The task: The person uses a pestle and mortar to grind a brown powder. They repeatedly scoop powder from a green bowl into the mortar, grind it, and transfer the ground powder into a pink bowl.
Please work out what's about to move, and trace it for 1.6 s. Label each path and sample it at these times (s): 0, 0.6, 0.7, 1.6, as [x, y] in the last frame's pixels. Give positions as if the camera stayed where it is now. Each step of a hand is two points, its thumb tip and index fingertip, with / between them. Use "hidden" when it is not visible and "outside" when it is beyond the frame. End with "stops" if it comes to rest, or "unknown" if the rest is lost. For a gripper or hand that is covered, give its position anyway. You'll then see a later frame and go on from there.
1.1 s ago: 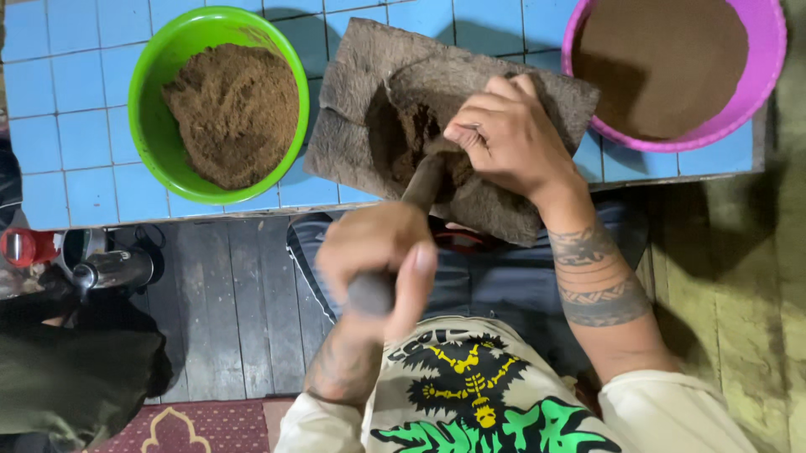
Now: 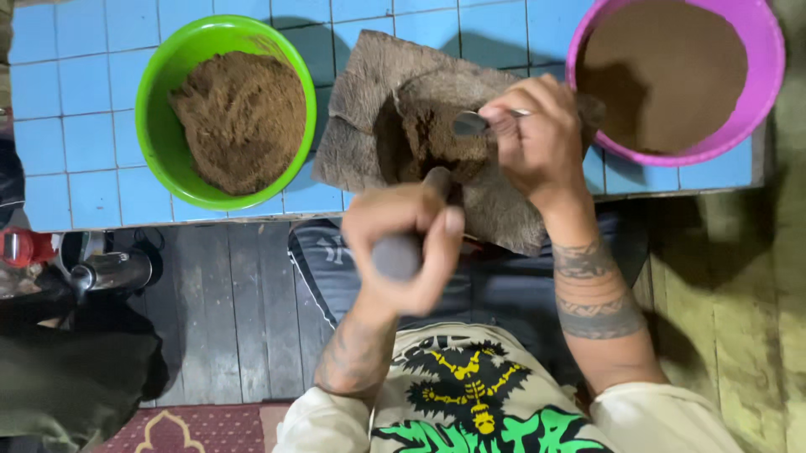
wooden pestle: [422, 208] [420, 227] [430, 208] [416, 241]
metal spoon: [489, 120] [504, 112] [493, 110] [480, 133]
left hand: [457, 208]/[410, 250] [455, 252]/[427, 286] [461, 212]/[428, 252] [437, 329]/[415, 341]
right hand: [490, 113]/[487, 119] [491, 119]/[488, 112] [473, 116]/[470, 108] [454, 131]/[461, 139]

